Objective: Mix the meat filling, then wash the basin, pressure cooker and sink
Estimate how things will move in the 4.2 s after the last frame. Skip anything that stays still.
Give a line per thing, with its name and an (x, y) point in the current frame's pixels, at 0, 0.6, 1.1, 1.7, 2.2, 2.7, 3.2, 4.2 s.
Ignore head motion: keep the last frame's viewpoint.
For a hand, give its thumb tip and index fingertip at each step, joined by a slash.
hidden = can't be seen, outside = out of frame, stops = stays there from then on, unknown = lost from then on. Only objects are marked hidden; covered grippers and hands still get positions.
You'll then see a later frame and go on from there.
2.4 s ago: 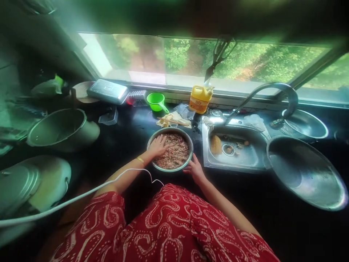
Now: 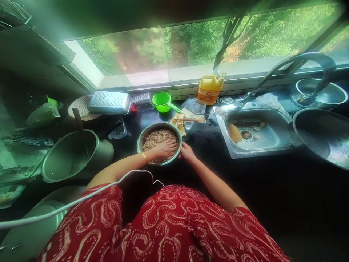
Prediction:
metal pot of meat filling: (159, 144) (160, 144) (164, 142) (165, 141) (165, 139) (161, 140) (161, 140) (166, 139)
left hand: (174, 152)/(179, 148) (172, 154)/(178, 148) (174, 134)/(174, 133) (171, 144)/(175, 140) (184, 146)/(186, 142) (165, 143)/(171, 137) (177, 148)/(181, 142) (185, 146)/(186, 145)
right hand: (179, 147)/(176, 144) (179, 147)/(177, 143) (182, 134)/(182, 134) (189, 128)/(186, 127) (184, 143)/(185, 138) (186, 133)/(186, 132) (176, 152)/(182, 146) (183, 148)/(183, 143)

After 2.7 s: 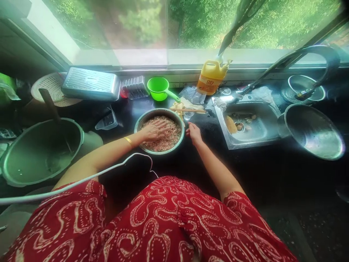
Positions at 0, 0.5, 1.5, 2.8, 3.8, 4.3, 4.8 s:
left hand: (165, 135)/(170, 129) (178, 140)/(181, 134) (185, 138)/(185, 137) (167, 133)/(168, 124) (174, 141)/(181, 136) (170, 131)/(174, 125) (165, 126)/(165, 121)
right hand: (187, 125)/(186, 124) (177, 145)/(182, 138) (185, 140)/(184, 135) (181, 139)/(182, 133) stops

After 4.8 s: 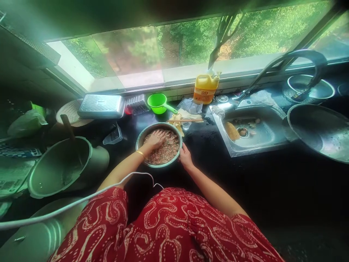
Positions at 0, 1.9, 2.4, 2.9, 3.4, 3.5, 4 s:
metal pot of meat filling: (159, 145) (150, 148) (144, 145) stops
right hand: (179, 148)/(180, 141) (171, 165)/(169, 155) (219, 147)/(217, 145) (296, 140)/(288, 140) (317, 132)/(308, 132) (316, 129)/(306, 129) (296, 111)/(287, 113)

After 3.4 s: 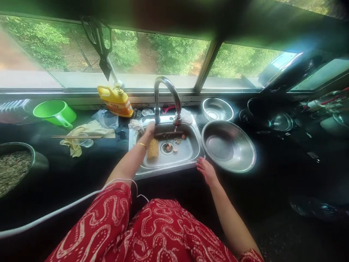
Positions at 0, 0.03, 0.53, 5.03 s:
left hand: (157, 124)/(157, 123) (159, 125)/(160, 124) (145, 124)/(142, 122) (179, 128)/(178, 129)
right hand: (201, 159)/(198, 158) (199, 156)/(197, 155) (183, 138)/(182, 139) (183, 115)/(184, 112)

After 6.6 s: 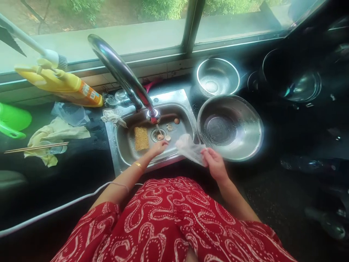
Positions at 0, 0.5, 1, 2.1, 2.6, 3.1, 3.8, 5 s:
clear plastic bag: (190, 149) (193, 144) (199, 151) (197, 153) (198, 153) (199, 154) (196, 154) (207, 159)
metal sink strainer: (158, 135) (158, 135) (158, 135) (158, 135) (158, 135) (157, 135) (157, 136) (203, 153)
left hand: (167, 147)/(168, 146) (167, 138)/(161, 135) (165, 138)/(164, 136) (155, 130)/(156, 127) (172, 130)/(170, 123) (160, 139)/(163, 137) (156, 141)/(161, 140) (203, 147)/(199, 151)
right hand: (203, 150)/(200, 153) (211, 138)/(207, 143) (210, 153)/(207, 136) (210, 156)/(207, 139) (214, 157)/(215, 142) (214, 158)/(214, 143) (208, 160)/(209, 142) (218, 159)/(215, 148)

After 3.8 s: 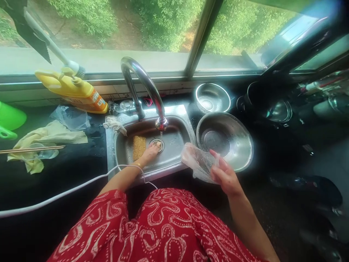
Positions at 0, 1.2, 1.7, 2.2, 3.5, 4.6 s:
clear plastic bag: (198, 162) (208, 169) (205, 170) (204, 170) (202, 168) (200, 165)
metal sink strainer: (157, 146) (203, 162) (197, 156) hidden (157, 146) (157, 146)
left hand: (156, 151)/(160, 150) (203, 158)/(199, 161) (197, 157)/(193, 158) unknown
right hand: (211, 166)/(210, 151) (219, 168)/(215, 158) (218, 173)/(214, 159) (217, 176)/(215, 162) (222, 181)/(223, 170) (213, 164)/(210, 147)

